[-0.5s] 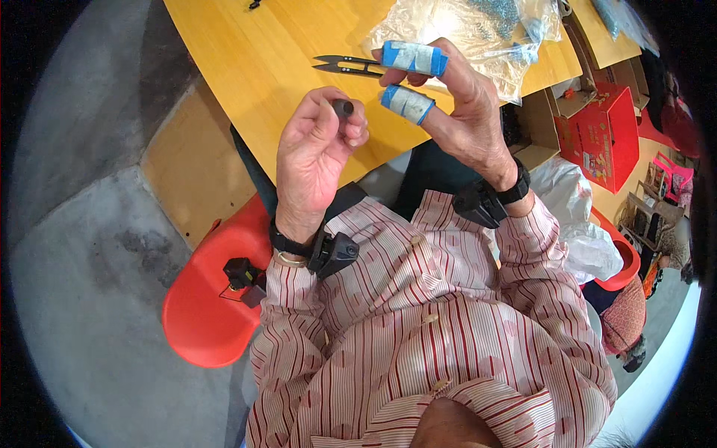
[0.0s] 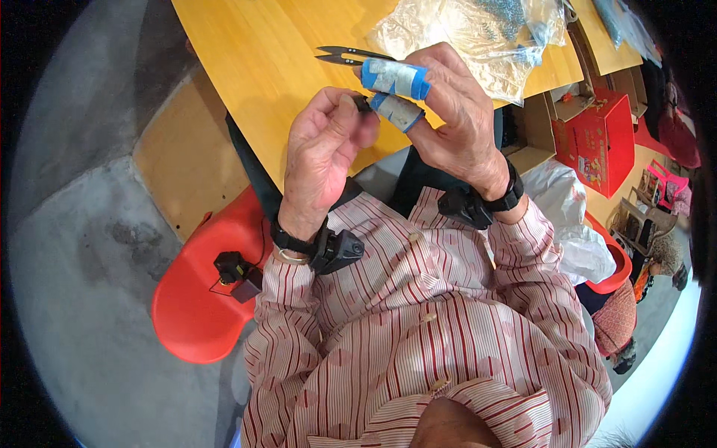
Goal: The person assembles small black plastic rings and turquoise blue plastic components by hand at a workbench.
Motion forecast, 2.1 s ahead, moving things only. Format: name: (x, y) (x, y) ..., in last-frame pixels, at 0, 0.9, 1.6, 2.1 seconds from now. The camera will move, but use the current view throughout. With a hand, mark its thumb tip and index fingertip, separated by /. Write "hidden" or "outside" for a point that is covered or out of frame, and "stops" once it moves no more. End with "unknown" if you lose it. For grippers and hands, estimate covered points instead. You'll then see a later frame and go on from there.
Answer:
small black plastic ring: (362, 103) (365, 107) (344, 103) (332, 101)
left hand: (343, 101)/(358, 101) (344, 102)/(361, 101) (338, 100)/(353, 93) (331, 106)/(332, 96)
right hand: (391, 107)/(379, 77) (390, 107)/(378, 69) (391, 126)/(364, 104) (349, 10)/outside

